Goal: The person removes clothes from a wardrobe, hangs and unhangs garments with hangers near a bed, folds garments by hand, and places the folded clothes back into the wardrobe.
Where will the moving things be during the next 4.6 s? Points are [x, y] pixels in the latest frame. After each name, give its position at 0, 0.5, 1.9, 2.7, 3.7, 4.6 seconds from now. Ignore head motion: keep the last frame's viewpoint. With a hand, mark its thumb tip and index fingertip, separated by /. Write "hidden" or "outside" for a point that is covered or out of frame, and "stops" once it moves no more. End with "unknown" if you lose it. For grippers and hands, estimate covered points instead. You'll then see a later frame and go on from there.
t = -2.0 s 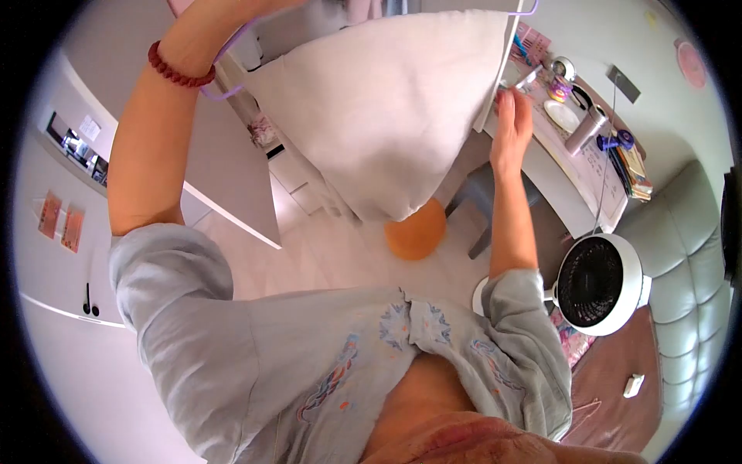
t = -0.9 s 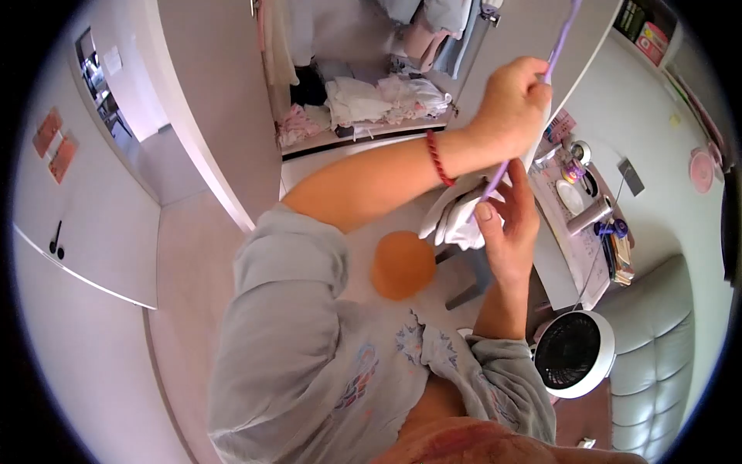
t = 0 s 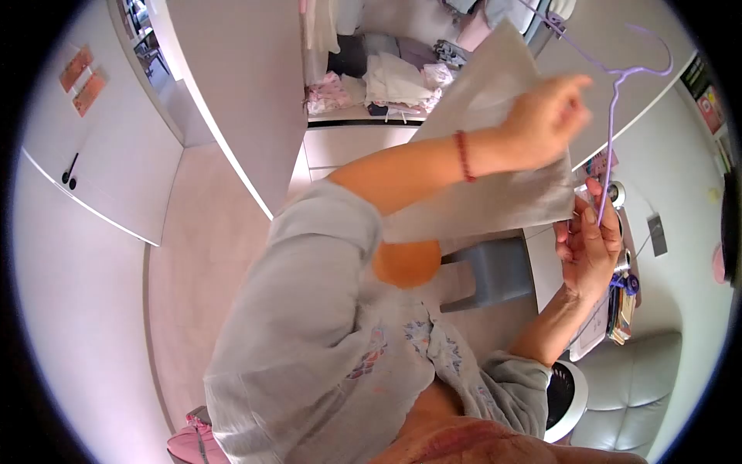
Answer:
beige folded trousers: [487, 157] [488, 105] outside outside outside hidden
purple wire hanger: [609, 93] [590, 35] outside hidden hidden hidden
left hand: [579, 115]/[577, 76] [419, 60]/[406, 43] outside/[431, 3] outside outside [433, 51]/[442, 57]
right hand: [591, 205]/[592, 180] [613, 154]/[606, 126] outside unknown

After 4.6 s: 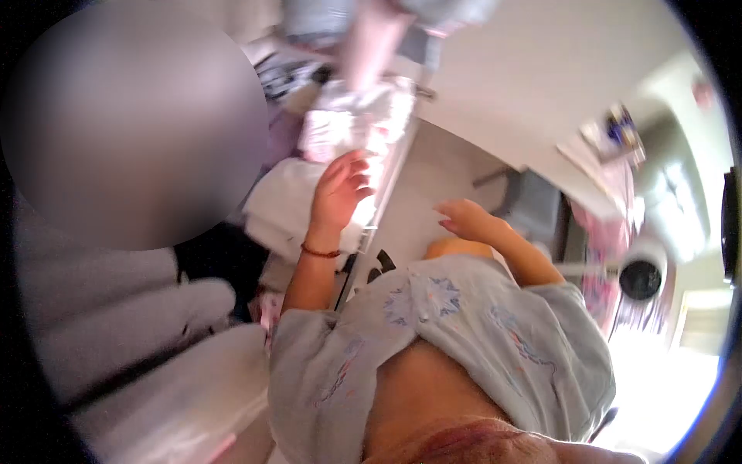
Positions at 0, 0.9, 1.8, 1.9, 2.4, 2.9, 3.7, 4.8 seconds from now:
olive green dress: hidden [580, 423] [580, 423] [580, 423] [580, 423] [583, 419] [612, 425] [657, 395]
left hand: [341, 162]/[357, 151] [560, 266]/[559, 269] [605, 354]/[602, 357] [607, 353]/[604, 356] [622, 348]/[620, 351] [614, 369]/[611, 370] [609, 371]/[608, 371] [660, 368]/[674, 342]
right hand: [443, 223]/[436, 208] [558, 315]/[556, 317] [586, 384]/[586, 383] [589, 385]/[589, 384] [599, 393]/[601, 392] [589, 408]/[595, 405] [646, 443]/[647, 439] unknown

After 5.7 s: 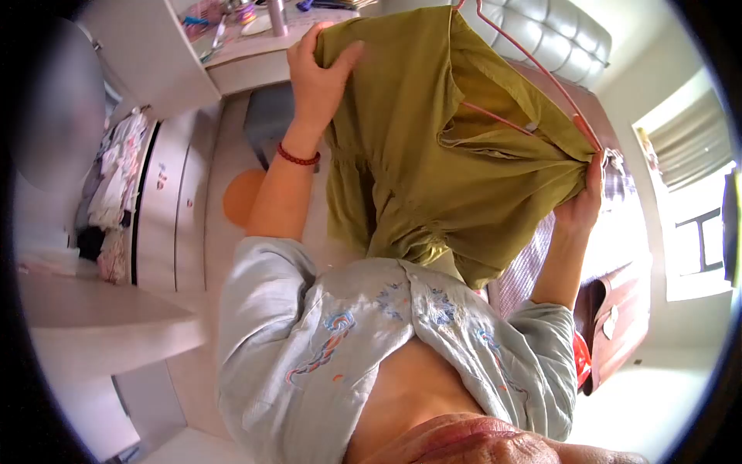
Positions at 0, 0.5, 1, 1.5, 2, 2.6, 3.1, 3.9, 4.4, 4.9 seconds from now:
olive green dress: [429, 151] [340, 151] [258, 176] [225, 141] [240, 129] [215, 133] [175, 134] [150, 130] [207, 105] [227, 99]
pink wire hanger: [516, 75] [432, 116] [322, 116] [262, 87] [274, 45] [187, 73] [201, 74] [251, 86] [267, 83] [210, 97]
left hand: [358, 46]/[324, 21] [249, 63]/[251, 64] [201, 115]/[209, 113] [260, 155]/[208, 116] [264, 125]/[234, 91] [171, 99]/[165, 89] [145, 108]/[143, 93] [136, 71]/[138, 63] [188, 63]/[193, 58] [206, 66]/[209, 62]
right hand: [602, 150]/[574, 119] [480, 176]/[454, 161] [304, 151]/[291, 132] [251, 131]/[241, 126] [268, 106]/[256, 88] [247, 103]/[233, 93] [248, 72]/[248, 73] [268, 114]/[261, 108] [273, 110]/[271, 104] [238, 116]/[251, 92]

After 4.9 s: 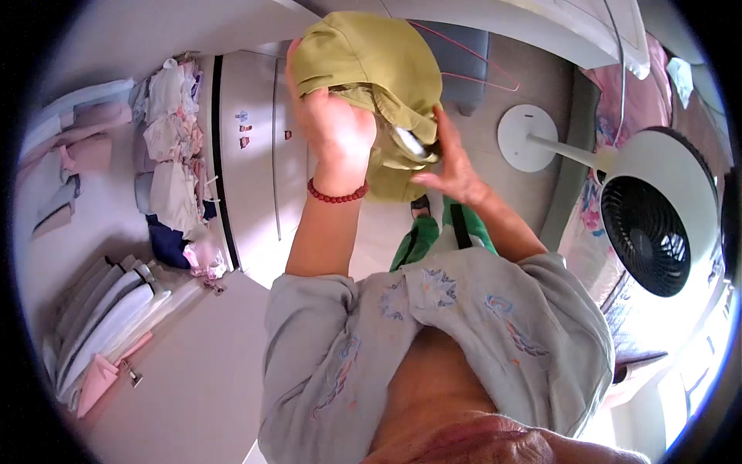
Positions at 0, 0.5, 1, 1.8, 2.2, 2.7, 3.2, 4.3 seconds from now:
olive green dress: [373, 93] [303, 247] [249, 378] [214, 362] [212, 400] [207, 412] [187, 386] [199, 440]
left hand: [309, 56]/[315, 31] [159, 247]/[170, 219] [198, 357]/[173, 322] [115, 347]/[103, 343] [124, 401]/[116, 400] [103, 410]/[96, 401] [111, 379]/[99, 371] unknown
right hand: [412, 167]/[441, 106] [416, 157]/[413, 104] unknown

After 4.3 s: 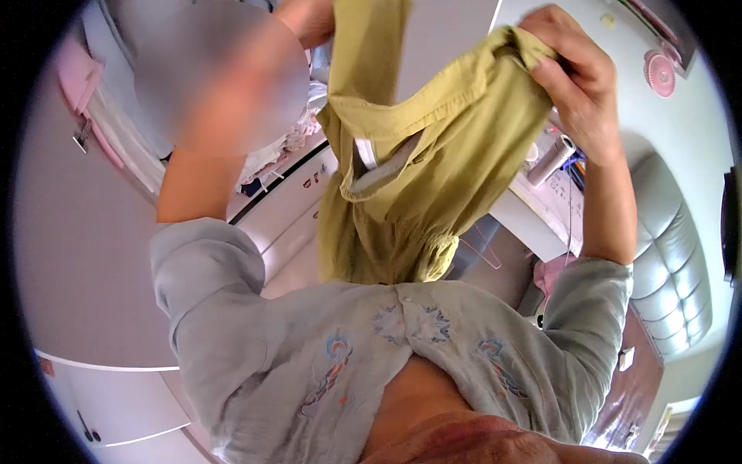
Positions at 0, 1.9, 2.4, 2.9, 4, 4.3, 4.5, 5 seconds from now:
olive green dress: [412, 162] hidden hidden hidden [402, 242] [403, 245] [408, 248] [442, 243]
pink wire hanger: [480, 249] [480, 249] [480, 249] [480, 249] [480, 249] [480, 249] [480, 249] [481, 198]

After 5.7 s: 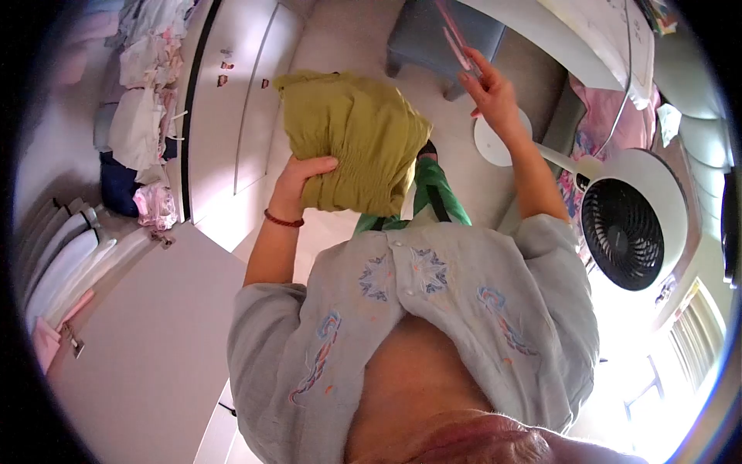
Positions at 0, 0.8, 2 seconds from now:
olive green dress: [350, 139] [359, 162] [423, 166]
pink wire hanger: [461, 52] [473, 104] [471, 96]
left hand: [332, 155]/[338, 127] [297, 223]/[318, 162] [384, 187]/[406, 145]
right hand: [468, 68]/[462, 55] [457, 64]/[434, 59] [505, 118]/[474, 103]

